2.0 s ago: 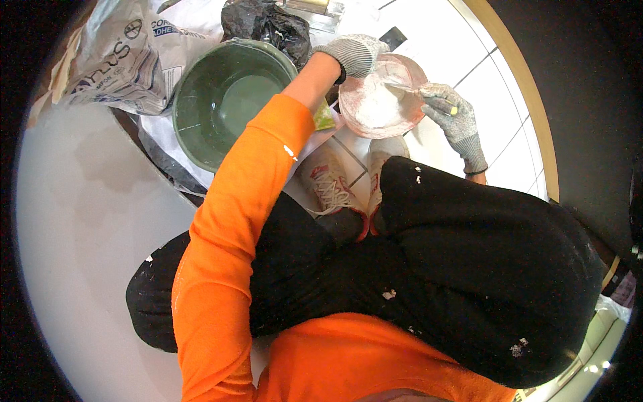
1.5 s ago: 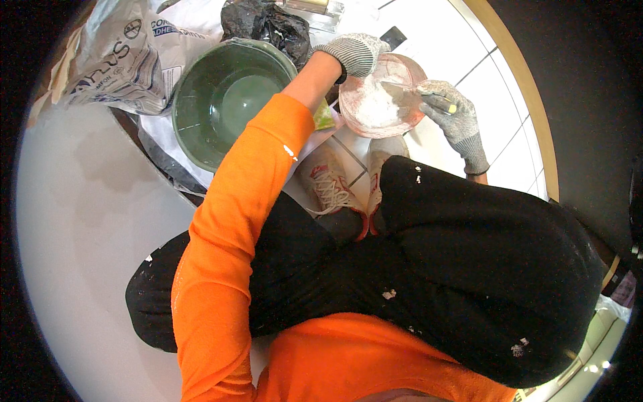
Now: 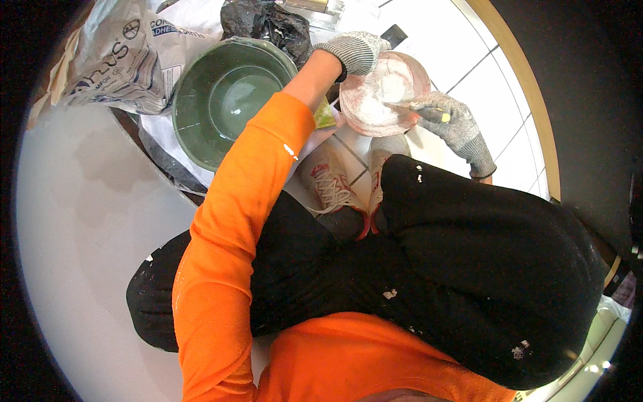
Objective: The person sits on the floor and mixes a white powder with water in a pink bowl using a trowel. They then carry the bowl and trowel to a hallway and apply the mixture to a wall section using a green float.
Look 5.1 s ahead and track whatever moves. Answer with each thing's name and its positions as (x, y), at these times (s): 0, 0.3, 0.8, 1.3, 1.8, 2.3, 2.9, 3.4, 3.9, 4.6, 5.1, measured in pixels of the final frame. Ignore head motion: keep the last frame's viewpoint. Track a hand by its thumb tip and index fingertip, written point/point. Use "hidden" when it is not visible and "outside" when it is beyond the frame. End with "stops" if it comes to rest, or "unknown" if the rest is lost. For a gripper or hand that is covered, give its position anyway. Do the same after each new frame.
trowel with yellow-tipped handle: (416, 109) (406, 106) (414, 107) (400, 111) (394, 112) (394, 111) (399, 111) (418, 105) (417, 109) (417, 104) (411, 106)
left hand: (364, 74)/(388, 50) (361, 73)/(383, 50) (370, 73)/(389, 53) (369, 71)/(388, 55) (369, 70)/(390, 53) (371, 70)/(392, 53) stops
right hand: (420, 120)/(415, 105) (412, 115)/(405, 101) (418, 119)/(415, 104) (404, 121)/(399, 110) (398, 122)/(394, 110) (396, 122)/(391, 109) (402, 122)/(396, 106) (422, 117)/(418, 103) (422, 119)/(417, 106) (417, 110)/(418, 96) (411, 115)/(409, 99)

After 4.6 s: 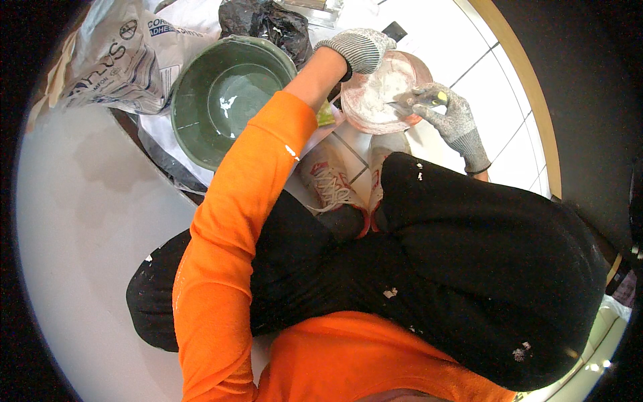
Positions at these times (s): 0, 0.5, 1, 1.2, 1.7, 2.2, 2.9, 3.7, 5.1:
trowel with yellow-tipped handle: (417, 102) (411, 103) (423, 97) (423, 96) (425, 97) (420, 107) (419, 111) (413, 101) (393, 117)
left hand: (371, 62)/(396, 44) (373, 64)/(395, 45) (370, 67)/(395, 46) (366, 69)/(393, 46) (370, 69)/(396, 46) (368, 69)/(395, 46) (366, 73)/(396, 47) (365, 68)/(392, 44) (370, 69)/(394, 47)
right hand: (417, 107)/(417, 93) (411, 112)/(408, 96) (424, 102)/(424, 87) (426, 99)/(425, 84) (428, 102)/(427, 87) (422, 112)/(420, 94) (421, 124)/(415, 107) (417, 113)/(411, 97) (396, 128)/(392, 116)

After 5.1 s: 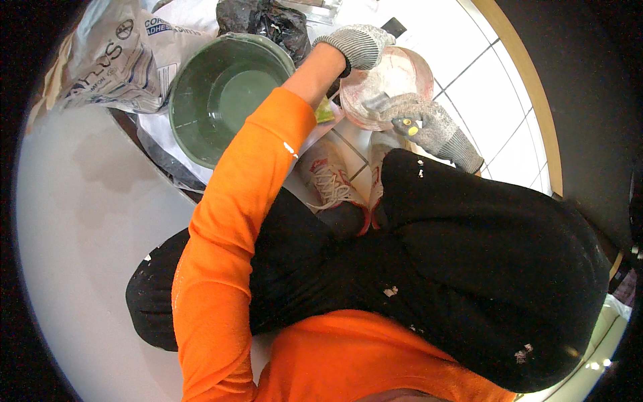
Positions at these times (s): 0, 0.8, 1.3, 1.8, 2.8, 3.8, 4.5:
trowel with yellow-tipped handle: (392, 114) (404, 102) (427, 93) (450, 78) (441, 78) (425, 98) (394, 98)
left hand: (369, 65)/(393, 43) (367, 65)/(393, 43) (366, 60)/(383, 39) (351, 48)/(352, 42) (362, 43)/(366, 34) (373, 57)/(373, 44) (374, 52)/(374, 47)
right hand: (395, 125)/(391, 112) (405, 111)/(403, 93) (431, 99)/(431, 80) (457, 87)/(462, 69) (444, 90)/(448, 71) (428, 107)/(423, 85) (401, 94)/(409, 82)

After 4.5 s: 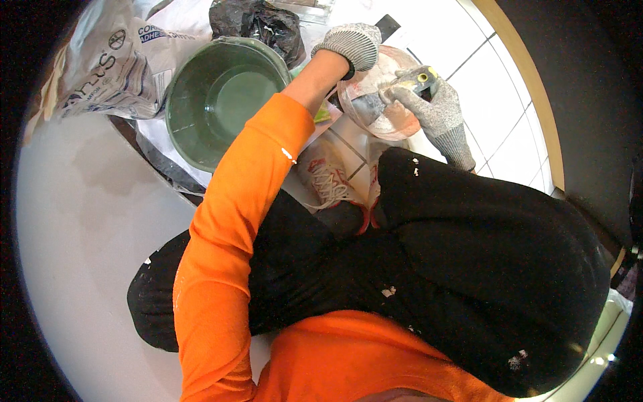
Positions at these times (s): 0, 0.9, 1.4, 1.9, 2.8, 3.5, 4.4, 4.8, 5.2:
trowel with yellow-tipped handle: (390, 95) (433, 87) (417, 94) (408, 110) (407, 113) (411, 114) (416, 112) (420, 102) (437, 86)
left hand: (369, 50)/(369, 44) (365, 53)/(365, 44) (369, 46)/(374, 42) (361, 49)/(369, 46) (369, 50)/(377, 48) (373, 57)/(386, 46) (366, 58)/(382, 45) (369, 53)/(386, 44) (362, 60)/(379, 45)
right hand: (396, 92)/(404, 79) (430, 78)/(449, 82) (410, 88)/(428, 86) (410, 118)/(411, 103) (415, 123)/(411, 105) (415, 124)/(407, 109) (417, 130)/(412, 115) (427, 109)/(424, 94) (435, 79)/(454, 76)

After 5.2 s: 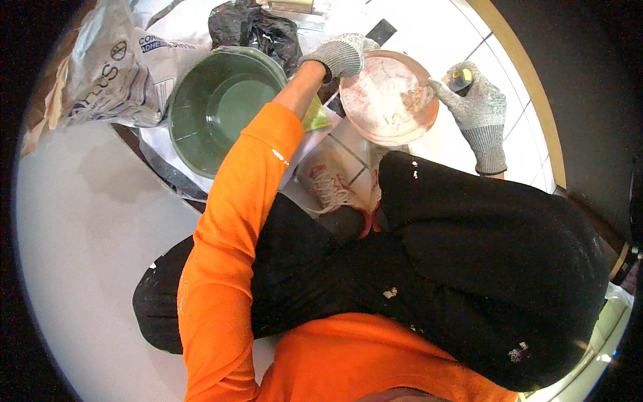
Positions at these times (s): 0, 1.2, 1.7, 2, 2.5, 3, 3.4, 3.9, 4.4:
pink bowl: (389, 97) (389, 103) (390, 107) (386, 108) (386, 107) (391, 101) (414, 15) outside outside
trowel with yellow-tipped handle: (434, 89) (409, 130) (416, 121) (416, 140) (408, 139) (426, 101) (460, 15) outside outside
left hand: (360, 66)/(377, 50) (366, 65)/(384, 56) (370, 64)/(378, 56) (369, 64)/(380, 57) (366, 72)/(383, 56) (362, 64)/(384, 49) outside outside outside
right hand: (431, 83)/(450, 80) (415, 139)/(414, 120) (424, 127)/(420, 111) (422, 157)/(417, 139) (416, 147)/(403, 135) (432, 110)/(426, 92) outside outside (369, 68)/(366, 63)

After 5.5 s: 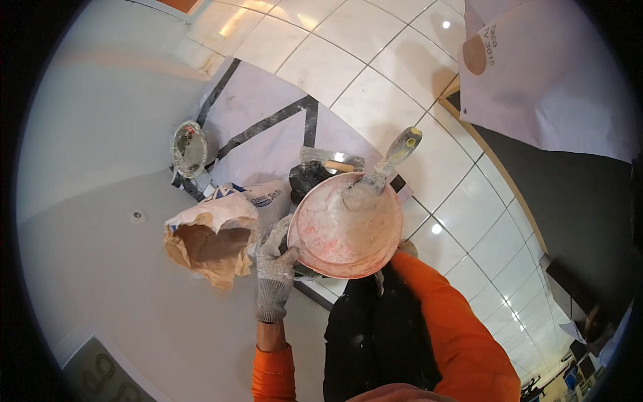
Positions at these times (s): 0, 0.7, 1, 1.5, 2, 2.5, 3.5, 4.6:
pink bowl: (346, 225) outside hidden hidden hidden hidden hidden hidden
trowel with yellow-tipped handle: (385, 168) (552, 392) hidden hidden hidden hidden hidden hidden
green float: hidden (457, 365) hidden hidden hidden hidden (573, 369) hidden
left hand: (298, 255)/(296, 222) outside unknown
right hand: (360, 253)/(353, 239) (461, 369)/(460, 364) (451, 392)/(445, 387) outside outside outside (576, 371)/(573, 366) unknown

